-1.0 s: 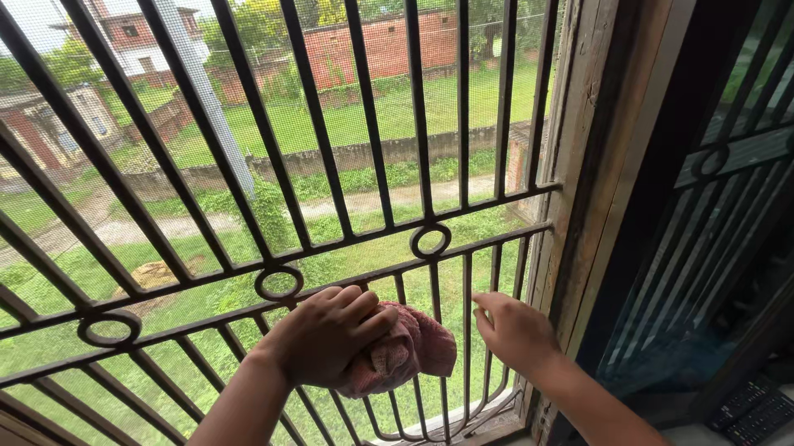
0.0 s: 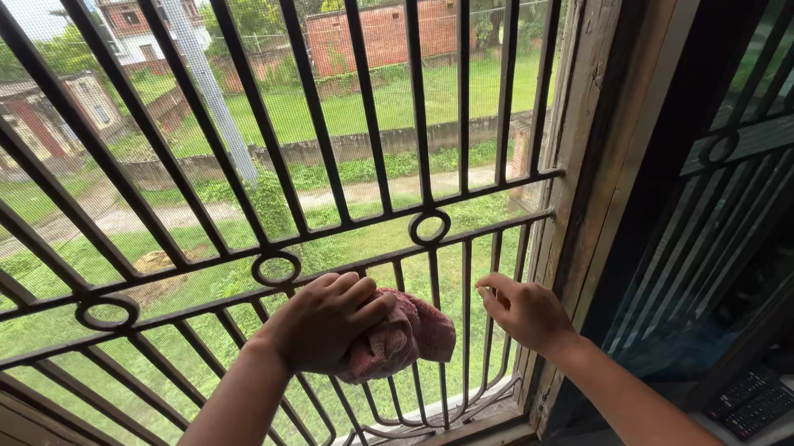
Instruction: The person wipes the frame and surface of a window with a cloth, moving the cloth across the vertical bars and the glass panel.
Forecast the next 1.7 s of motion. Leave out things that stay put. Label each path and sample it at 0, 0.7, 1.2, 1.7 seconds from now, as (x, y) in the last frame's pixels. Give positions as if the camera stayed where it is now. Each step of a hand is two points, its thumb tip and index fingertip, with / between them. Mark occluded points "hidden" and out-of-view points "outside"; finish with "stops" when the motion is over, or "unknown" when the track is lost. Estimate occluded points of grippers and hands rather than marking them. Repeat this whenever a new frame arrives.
pink cloth: (399, 337) (439, 369) (547, 309) (529, 407)
left hand: (369, 346)/(388, 300) (455, 354)/(445, 308) (454, 307)/(456, 293) (450, 344)/(451, 336)
right hand: (485, 295)/(482, 289) (446, 358)/(448, 321) (520, 345)/(513, 328) (512, 435)/(493, 413)

